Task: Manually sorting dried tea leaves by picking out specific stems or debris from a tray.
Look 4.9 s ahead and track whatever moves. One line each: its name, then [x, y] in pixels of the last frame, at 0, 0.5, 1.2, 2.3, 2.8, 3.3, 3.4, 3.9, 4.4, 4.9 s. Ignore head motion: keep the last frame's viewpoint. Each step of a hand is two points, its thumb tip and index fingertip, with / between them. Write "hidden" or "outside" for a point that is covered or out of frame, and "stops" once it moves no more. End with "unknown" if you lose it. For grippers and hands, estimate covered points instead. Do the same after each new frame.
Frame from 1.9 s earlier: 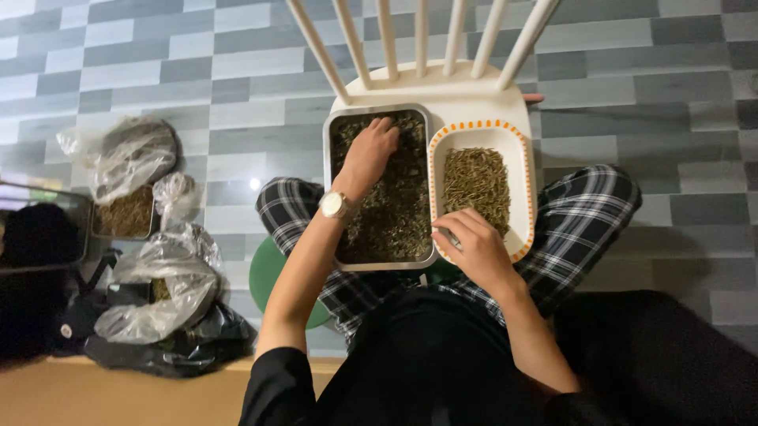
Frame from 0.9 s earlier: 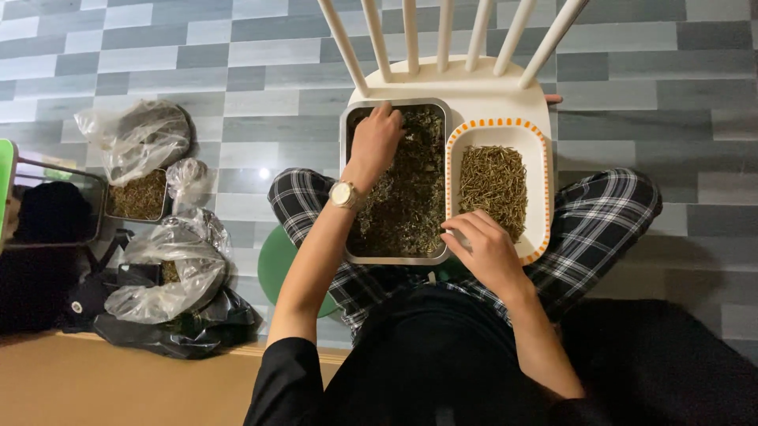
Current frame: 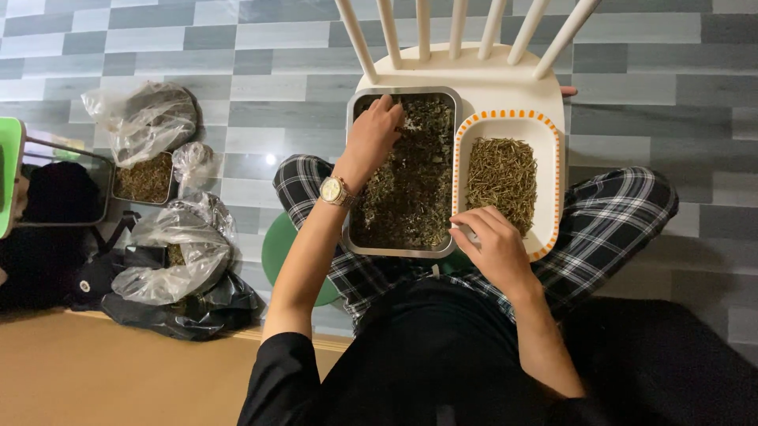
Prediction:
left hand: [399, 135]/[397, 123] [399, 137]/[399, 133] [408, 204]/[402, 200] [417, 233]/[412, 227] [415, 224]/[410, 219] [413, 230]/[404, 197] [416, 239]/[409, 192] [400, 210]/[409, 197] [432, 227]/[436, 183] [409, 168]/[408, 158]
right hand: [452, 233]/[455, 221] [449, 234]/[453, 223] [445, 226]/[451, 217] [589, 113]/[589, 114] unknown

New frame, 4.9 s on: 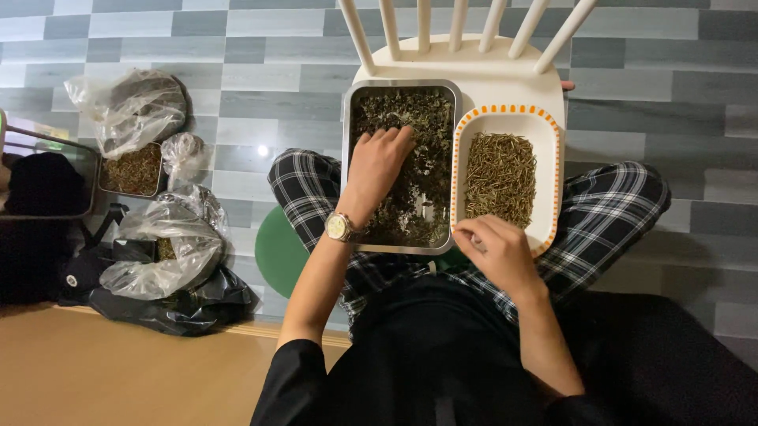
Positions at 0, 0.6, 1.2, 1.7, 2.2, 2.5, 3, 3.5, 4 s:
left hand: [407, 147]/[406, 138] [422, 165]/[438, 143] [420, 133]/[420, 126] [410, 154]/[395, 146] [398, 214]/[405, 191] [407, 228]/[406, 197] [410, 225]/[408, 193] stops
right hand: [455, 236]/[458, 229] [448, 242]/[451, 236] [451, 241]/[455, 236] [452, 240]/[458, 230] [421, 195]/[416, 163] [425, 159]/[423, 146] [425, 154]/[426, 150] stops

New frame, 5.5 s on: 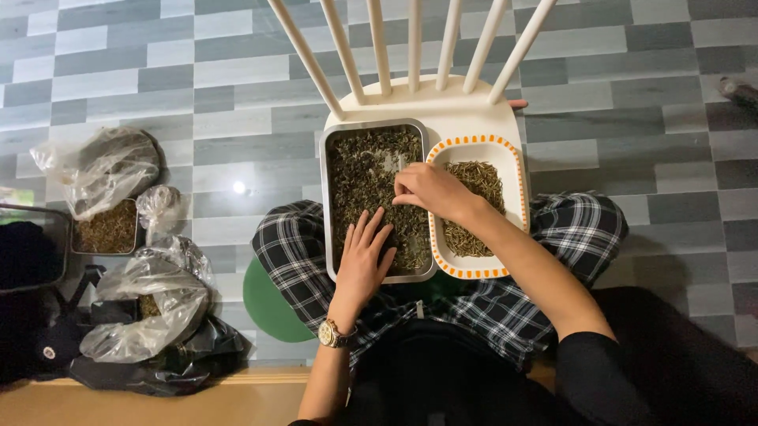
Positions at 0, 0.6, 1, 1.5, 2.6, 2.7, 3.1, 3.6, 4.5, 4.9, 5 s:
left hand: [394, 250]/[389, 226] [392, 255]/[387, 230] [392, 256]/[387, 230] [393, 254]/[388, 227] [390, 174]/[386, 168] [392, 171]/[387, 166] [393, 167]/[388, 167] [400, 166]/[395, 164] [404, 167]/[397, 161] [396, 173]/[386, 168] [395, 172]/[387, 169]
right hand: [394, 206]/[403, 194] [403, 196]/[400, 188] [405, 192]/[401, 185] [415, 183]/[412, 178] [448, 181]/[449, 172] [449, 175]/[449, 166] [444, 163]/[444, 154] [435, 176]/[436, 166] [438, 174]/[438, 173] [455, 179]/[452, 167] [452, 176]/[451, 165]

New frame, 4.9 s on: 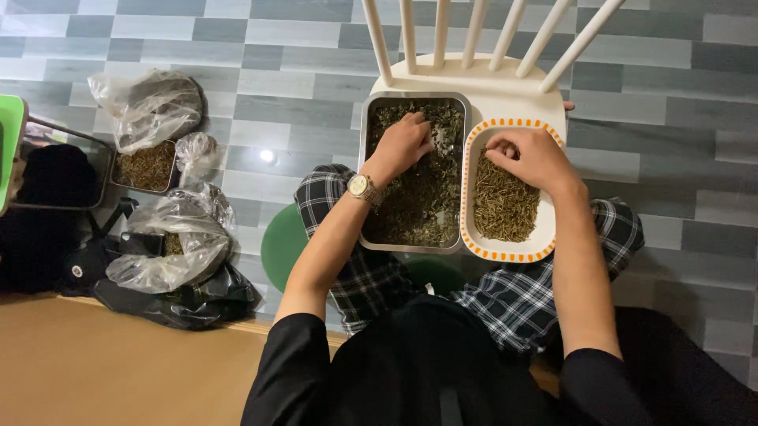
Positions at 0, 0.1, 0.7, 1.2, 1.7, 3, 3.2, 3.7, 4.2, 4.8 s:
left hand: [430, 147]/[422, 141] [430, 146]/[423, 141] [428, 141]/[423, 138] [430, 138]/[422, 136] [422, 143]/[424, 139] [428, 133]/[423, 131] [424, 135]/[419, 133] [421, 142]/[419, 136] [422, 140]/[419, 134] [456, 164]/[447, 146]
right hand: [490, 157]/[489, 146] [489, 153]/[489, 143] [490, 149]/[493, 141] [487, 151]/[489, 142] [488, 153]/[490, 144] [473, 150]/[474, 144] [475, 149]/[475, 143] [474, 151]/[476, 145] [471, 153]/[473, 147] [458, 161]/[462, 154]

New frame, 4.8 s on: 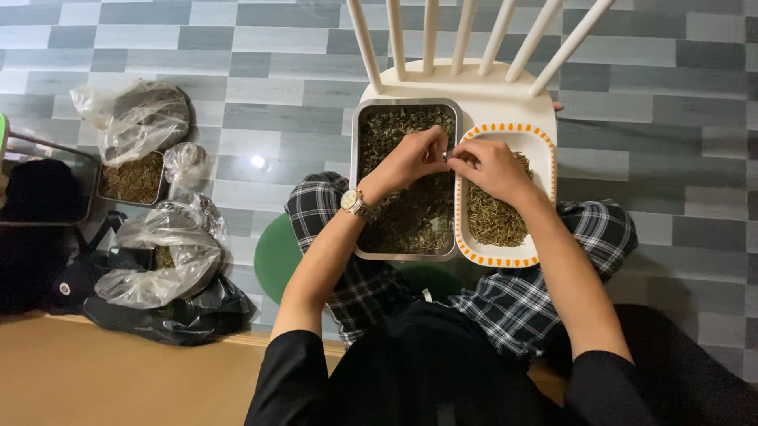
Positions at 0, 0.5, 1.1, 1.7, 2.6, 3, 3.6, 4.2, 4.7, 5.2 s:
pile of dark dried tea leaves: [406, 181] [408, 179] [408, 179] [418, 180] [430, 174] stops
left hand: [449, 167]/[439, 149] [454, 180]/[434, 159] [374, 115]/[363, 102] [425, 152]/[412, 117] [456, 163]/[454, 152] [454, 163]/[450, 151] [447, 159]/[436, 152] [435, 169]/[434, 149] [439, 160]/[434, 147] [442, 153]/[436, 139]
right hand: [451, 164]/[455, 156] [446, 171]/[449, 168] [512, 133]/[524, 111] [531, 137]/[533, 129] [461, 179]/[466, 159] [466, 176]/[467, 162] [460, 166]/[464, 157] [451, 182]/[454, 165] [455, 167]/[463, 159] [444, 189]/[449, 172]

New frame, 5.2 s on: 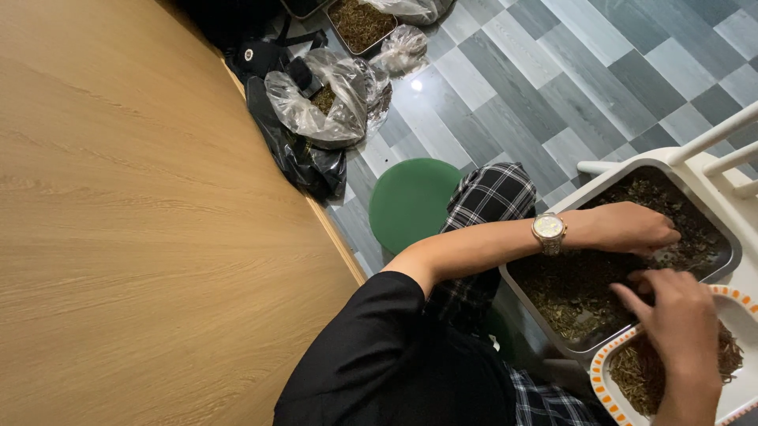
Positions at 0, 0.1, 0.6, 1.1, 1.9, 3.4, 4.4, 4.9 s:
pile of dark dried tea leaves: [616, 259] [617, 260] [615, 260] [614, 261] [605, 260] [591, 257] stops
left hand: [650, 257]/[659, 241] [653, 256]/[659, 241] [626, 264]/[652, 240] [631, 250]/[643, 237] [631, 250]/[652, 240] [650, 259]/[645, 253] [633, 271]/[636, 263] [651, 264]/[649, 254]
right hand: [623, 288]/[646, 281] [612, 293]/[633, 280] [621, 290]/[630, 280] [625, 287]/[649, 273] [639, 281]/[649, 268] [727, 307]/[739, 314] [714, 309]/[728, 317] [714, 310]/[728, 316]

